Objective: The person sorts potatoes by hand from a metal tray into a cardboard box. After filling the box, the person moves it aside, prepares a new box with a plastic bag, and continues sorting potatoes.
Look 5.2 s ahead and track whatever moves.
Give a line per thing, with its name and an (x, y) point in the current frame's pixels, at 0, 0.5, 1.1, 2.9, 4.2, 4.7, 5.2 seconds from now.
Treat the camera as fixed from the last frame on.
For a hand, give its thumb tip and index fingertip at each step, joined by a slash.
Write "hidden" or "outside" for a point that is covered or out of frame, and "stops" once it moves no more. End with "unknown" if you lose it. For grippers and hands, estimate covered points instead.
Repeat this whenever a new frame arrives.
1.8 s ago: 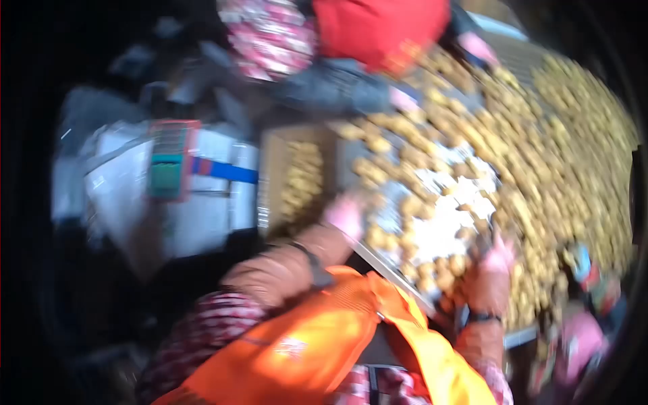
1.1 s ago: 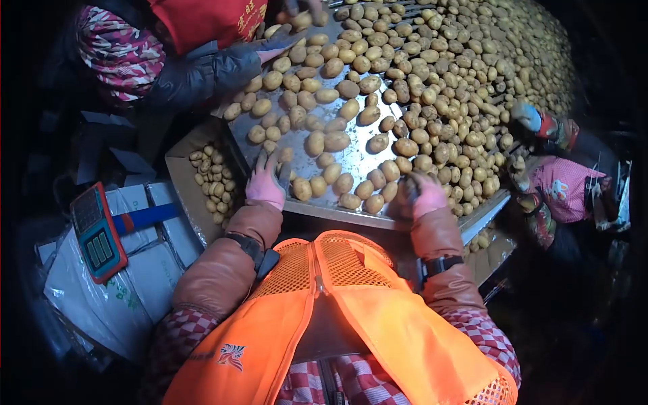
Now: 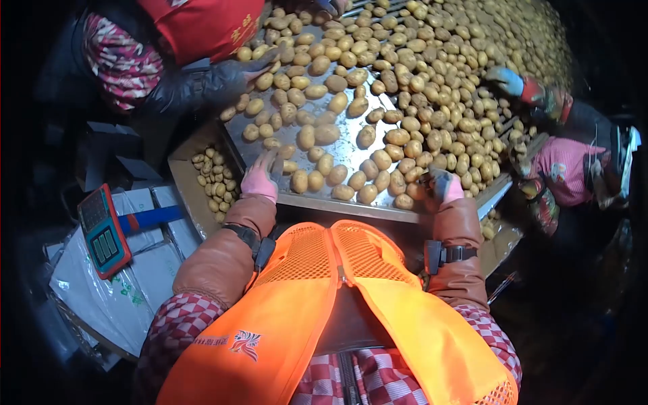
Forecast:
handful of small potatoes: hidden hidden hidden hidden (403, 154) (349, 161) hidden
left hand: (270, 169)/(274, 148) (276, 162)/(275, 148) (368, 172)/(364, 164) (415, 136)/(424, 140) (390, 167)/(391, 143) (312, 193)/(303, 181) (226, 162)/(225, 156)
right hand: (430, 163)/(424, 172) (454, 165)/(443, 161) (456, 187)/(460, 175) (410, 165)/(414, 142) (431, 128)/(422, 124) (420, 151)/(419, 128) (464, 164)/(465, 159)

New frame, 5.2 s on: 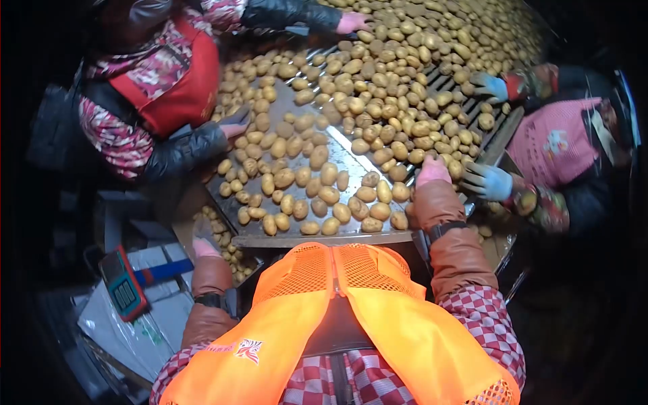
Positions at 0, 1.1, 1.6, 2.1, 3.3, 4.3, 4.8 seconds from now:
yellow potato: hidden (428, 161) (415, 156) (510, 242) hidden hidden hidden
left hand: (208, 217)/(209, 211) (347, 108)/(344, 93) (357, 158)/(359, 139) (363, 186)/(372, 168) (367, 148)/(372, 137) (363, 123)/(368, 124) (339, 133)/(355, 139)
right hand: (426, 168)/(427, 162) (431, 170)/(433, 152) (413, 167)/(413, 151) (510, 243)/(514, 239) (420, 137)/(426, 126) (409, 132)/(416, 115) (401, 99)/(406, 89)

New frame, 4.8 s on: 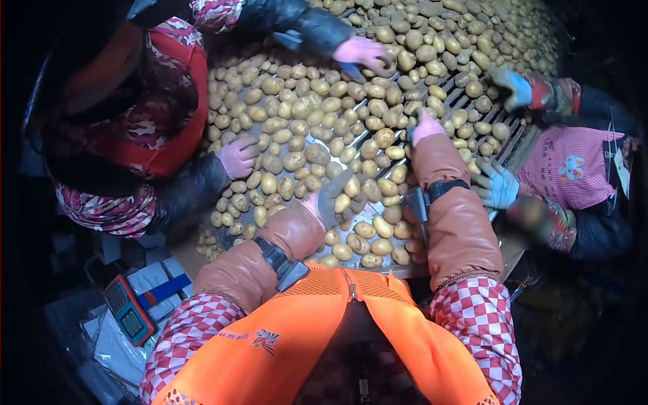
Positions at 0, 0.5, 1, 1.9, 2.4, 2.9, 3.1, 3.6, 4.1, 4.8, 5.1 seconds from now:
handful of small potatoes: hidden hidden (380, 175) (382, 184) (392, 192) (400, 194) (403, 204) (408, 214) (381, 227) (205, 281) hidden
pair of small potatoes: hidden hidden hidden hidden hidden hidden hidden hidden (345, 246) (199, 276) hidden
left hand: (344, 175)/(362, 179) (361, 166)/(358, 155) (335, 127)/(328, 109) (388, 194)/(392, 168) (354, 161)/(357, 150) (350, 165)/(361, 153) (351, 173)/(362, 159) (363, 177)/(367, 180) (328, 222)/(359, 218) (186, 269)/(203, 258) (189, 271)/(197, 261)
right hand: (413, 125)/(419, 112) (383, 162)/(365, 155) (401, 166)/(378, 155) (398, 175)/(380, 160) (408, 179)/(389, 165) (396, 187)/(384, 168) (419, 191)/(401, 174) (430, 204)/(413, 184) (407, 213)/(385, 199) (200, 271)/(201, 258) (254, 267)/(255, 255)

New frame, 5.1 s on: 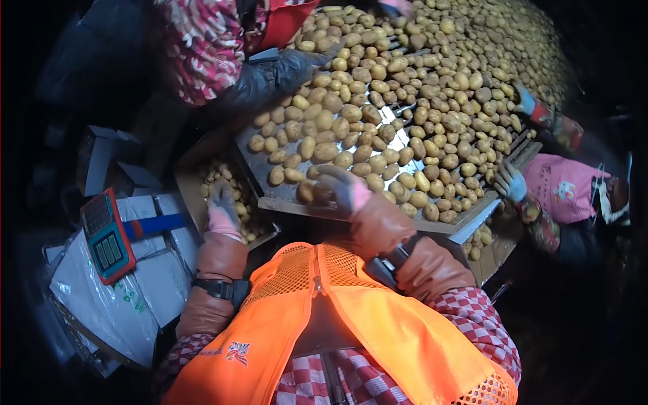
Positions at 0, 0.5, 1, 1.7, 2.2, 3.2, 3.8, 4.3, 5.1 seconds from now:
blemished potato: hidden (457, 129) (463, 123) (455, 181) (438, 194) (478, 264) hidden hidden hidden
pair of large potatoes: hidden hidden hidden hidden hidden hidden hidden (465, 138) (496, 184)
left hand: (220, 184)/(228, 179) (386, 124)/(387, 107) (377, 123)/(391, 110) (379, 125)/(389, 111) (441, 168)/(442, 157) (400, 171)/(414, 149) (382, 168)/(384, 142) (380, 154)/(386, 139) (390, 160)/(396, 145)
right hand: (320, 179)/(315, 172) (444, 140)/(448, 131) (475, 127)/(465, 112) (477, 175)/(455, 164) (448, 174)/(437, 158) (497, 264)/(487, 253) (502, 241)/(500, 235) (449, 139)/(471, 135) (516, 199)/(501, 171)

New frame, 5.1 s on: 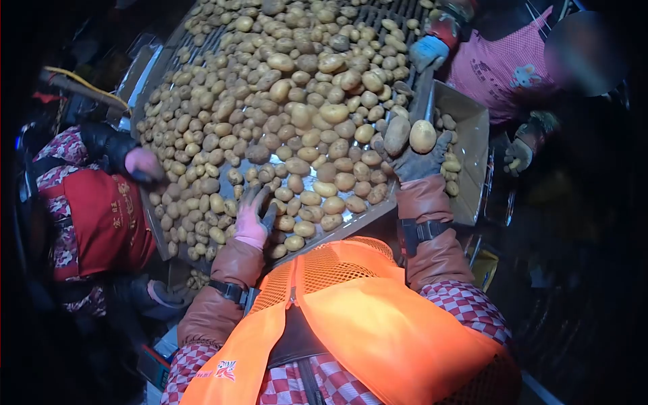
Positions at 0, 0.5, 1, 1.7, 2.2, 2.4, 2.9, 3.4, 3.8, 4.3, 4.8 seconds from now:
pair of large potatoes: (410, 136) (492, 193) hidden hidden hidden hidden hidden hidden hidden hidden hidden
oval yellow potato: hidden hidden hidden hidden (287, 189) (317, 180) hidden hidden hidden hidden hidden
left hand: (274, 207)/(267, 188) (261, 215)/(257, 201) (246, 237)/(242, 224) (234, 263)/(227, 251) (223, 234)/(211, 224) (236, 202)/(216, 191) (288, 237)/(283, 212) (227, 248)/(217, 239) (232, 263)/(212, 252) (227, 265)/(209, 251) (223, 261)/(207, 252)
right hand: (451, 134)/(407, 113) (509, 196)/(494, 181) (460, 154)/(458, 143) (257, 213)/(243, 204) (291, 162)/(268, 167) (324, 154)/(300, 162) (421, 163)/(410, 152) (336, 160)/(334, 149) (251, 176)/(242, 166) (234, 176)/(239, 165) (227, 134)/(212, 120)

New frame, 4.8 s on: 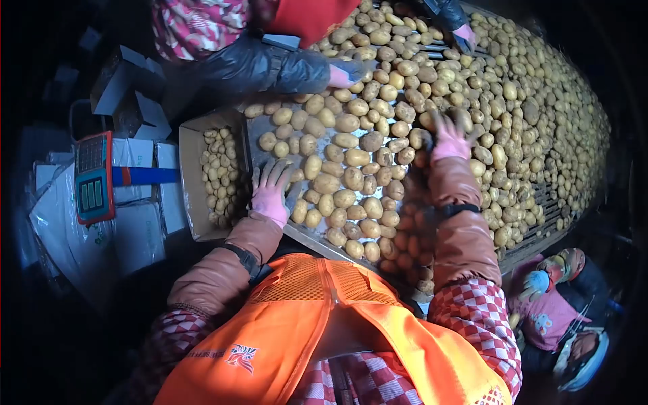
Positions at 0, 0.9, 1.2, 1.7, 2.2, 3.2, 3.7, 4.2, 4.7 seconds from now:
left hand: (292, 188)/(293, 165) (290, 190)/(294, 169) (298, 188)/(299, 171) (301, 188)/(302, 172) (419, 175)/(435, 170) (464, 249)/(454, 238) (451, 193)/(448, 185) (446, 197)/(460, 183) (440, 190)/(443, 180)
right hand: (432, 138)/(438, 116) (381, 202)/(382, 179) (428, 230)/(434, 210) (448, 189)/(464, 173) (424, 224)/(439, 206) (485, 219)/(492, 211) (484, 213)/(482, 207) (477, 211)/(482, 206) (458, 202)/(460, 197)

